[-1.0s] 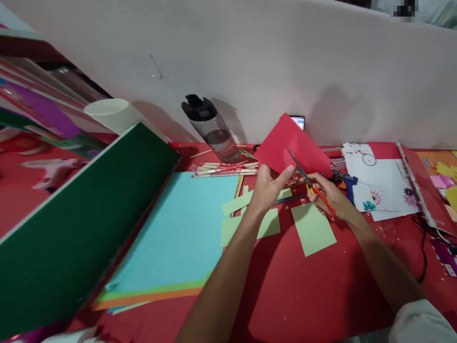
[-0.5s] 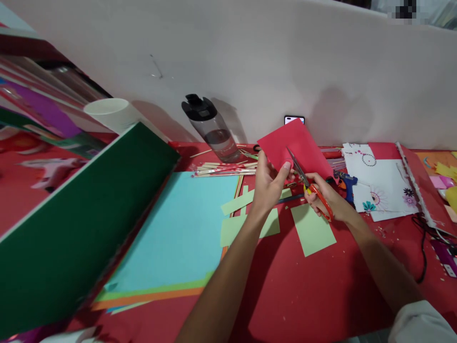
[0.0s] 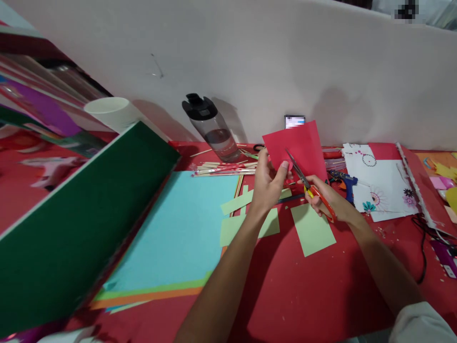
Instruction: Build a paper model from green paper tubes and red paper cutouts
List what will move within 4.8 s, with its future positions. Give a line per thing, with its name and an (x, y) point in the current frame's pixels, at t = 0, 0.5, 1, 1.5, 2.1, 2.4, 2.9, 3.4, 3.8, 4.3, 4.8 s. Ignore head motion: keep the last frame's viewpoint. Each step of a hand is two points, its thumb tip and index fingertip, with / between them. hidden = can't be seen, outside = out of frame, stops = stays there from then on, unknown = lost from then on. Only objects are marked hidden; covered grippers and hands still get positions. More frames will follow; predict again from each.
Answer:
scissors with red and yellow handles: (308, 186) (308, 185) (308, 185) (308, 184) (312, 185) (313, 186) (315, 186) (317, 181) (320, 180) (324, 184) (310, 185)
red paper sheet: (297, 152) (299, 152) (297, 151) (298, 151) (309, 158) (312, 160) (313, 161) (317, 152) (318, 144) (303, 176) (306, 191)
small red paper circle: hidden hidden hidden hidden hidden hidden hidden (298, 162) (301, 156) (293, 158) (286, 160)
left hand: (292, 159)/(284, 155) (294, 160)/(286, 156) (294, 159)/(287, 155) (293, 160)/(285, 154) (299, 166)/(291, 154) (299, 168)/(292, 155) (300, 169)/(293, 157) (296, 166)/(285, 151) (302, 173)/(293, 165) (297, 180)/(291, 164) (287, 177)/(288, 167)
right hand: (303, 195)/(300, 188) (304, 194)/(301, 190) (304, 196)/(300, 189) (302, 196)/(300, 187) (310, 198)/(306, 191) (311, 197)/(307, 193) (312, 198)/(309, 192) (316, 191)/(308, 184) (321, 192)/(309, 184) (336, 198)/(312, 186) (308, 185)/(298, 188)

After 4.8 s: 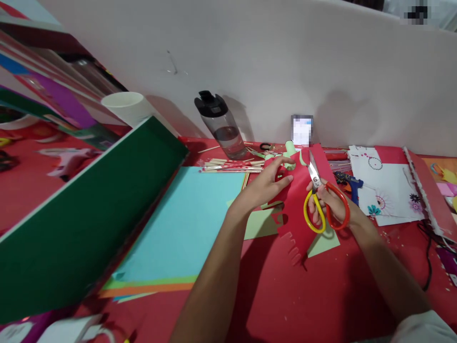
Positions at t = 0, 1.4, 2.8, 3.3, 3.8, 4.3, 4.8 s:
scissors with red and yellow handles: (317, 186) (306, 190) (307, 188) (309, 188) (313, 189) stops
left hand: (294, 177)/(296, 167) (296, 160)/(293, 151) (298, 162)/(294, 151) (297, 162)/(292, 150) (298, 167)/(295, 152) stops
right hand: (316, 186)/(305, 189) (304, 195)/(299, 195) (303, 193)/(300, 193) (302, 195)/(303, 194) (310, 194)/(308, 196) stops

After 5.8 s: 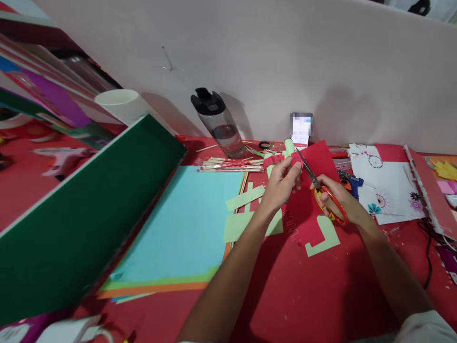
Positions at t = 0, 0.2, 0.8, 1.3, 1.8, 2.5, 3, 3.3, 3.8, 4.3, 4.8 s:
scissors with red and yellow handles: (317, 185) (320, 186) (324, 187) (323, 187) (324, 187) (325, 185) (323, 186) (323, 185) (322, 184) (326, 181) (339, 171)
small red paper circle: (297, 161) (298, 162) (302, 166) (302, 167) (302, 167) (304, 168) (305, 170) (305, 169) (306, 171) (308, 174) (318, 189)
left hand: (306, 161)/(297, 175) (304, 164)/(296, 177) (307, 168)/(299, 180) (306, 169)/(300, 181) (307, 169)/(300, 181) (308, 165)/(300, 178) (308, 167)/(299, 182) (308, 167)/(299, 181) (308, 169)/(299, 183) (311, 173)/(301, 185) (323, 188)/(315, 196)
right hand: (317, 191)/(312, 192) (316, 193)/(314, 193) (319, 195)/(319, 196) (320, 194)/(321, 197) (317, 197)/(322, 196) (320, 190)/(322, 193) (326, 194)/(319, 193) (316, 191)/(319, 192) (318, 191)/(317, 191) (317, 190)/(320, 186) (320, 187)/(329, 172)

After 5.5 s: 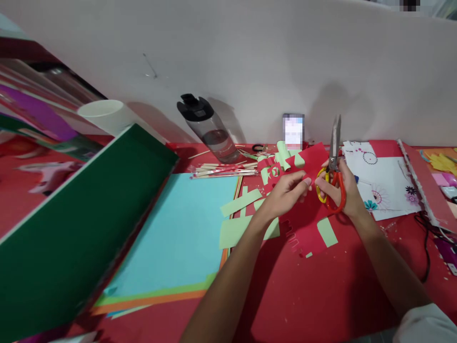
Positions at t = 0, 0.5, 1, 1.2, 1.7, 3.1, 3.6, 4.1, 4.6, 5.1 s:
scissors with red and yellow handles: (333, 166) (309, 184) stops
small red paper circle: (308, 182) (290, 164) stops
left hand: (312, 179)/(306, 193) (295, 163)/(294, 177) (295, 163)/(293, 178) (295, 164)/(293, 178) (296, 164)/(294, 179) (295, 167)/(293, 180) (296, 168)/(294, 181) (296, 168)/(293, 182) (302, 165)/(300, 174) (297, 163)/(294, 177)
right hand: (313, 180)/(324, 169) (309, 196)/(304, 190) (302, 195)/(303, 191) (301, 194)/(304, 191) (303, 191)/(303, 190) (311, 197)/(309, 192) (308, 196)/(309, 192) stops

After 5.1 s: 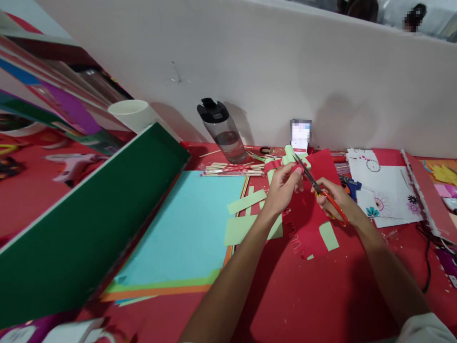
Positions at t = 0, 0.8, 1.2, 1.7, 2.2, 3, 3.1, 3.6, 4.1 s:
scissors with red and yellow handles: (317, 189) (319, 191) (318, 190) (318, 190) (318, 190) (318, 190) (318, 190) (319, 191) (344, 172)
small red paper circle: (298, 169) (299, 171) (298, 171) (297, 168) (296, 169) (298, 170) (298, 170) (298, 172) (281, 166)
left hand: (304, 167)/(300, 180) (304, 172)/(300, 184) (305, 172)/(300, 183) (304, 167)/(301, 180) (303, 168)/(299, 181) (303, 171)/(300, 183) (303, 171)/(300, 183) (303, 173)/(299, 185) (286, 162)/(286, 173)
right hand: (315, 196)/(313, 194) (313, 199)/(314, 197) (310, 200)/(314, 196) (313, 195)/(313, 194) (315, 199)/(313, 195) (311, 199)/(313, 196) (311, 199)/(313, 196) (310, 202)/(315, 197) (327, 181)/(335, 175)

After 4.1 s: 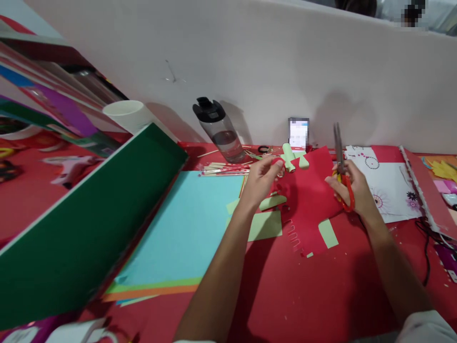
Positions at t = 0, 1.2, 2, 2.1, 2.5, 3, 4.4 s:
scissors with red and yellow handles: (341, 170) (338, 173) (304, 204) (312, 210) (316, 235) stops
small red paper circle: (278, 164) (274, 169) hidden hidden hidden hidden (312, 185)
green paper tube: (272, 202) (272, 202) (272, 202) (272, 202) (275, 205) (285, 199) (309, 198)
left hand: (283, 161)/(283, 171) (278, 166)/(277, 181) (253, 184)/(256, 188) (254, 188)/(259, 192) (284, 199)/(280, 201) (279, 202)/(279, 202) (314, 212)/(313, 207)
right hand: (325, 178)/(333, 173) (327, 189)/(333, 177) (316, 216)/(304, 209) (323, 219)/(312, 217) (317, 226)/(309, 215) (310, 200)/(311, 198) (319, 190)/(318, 189)

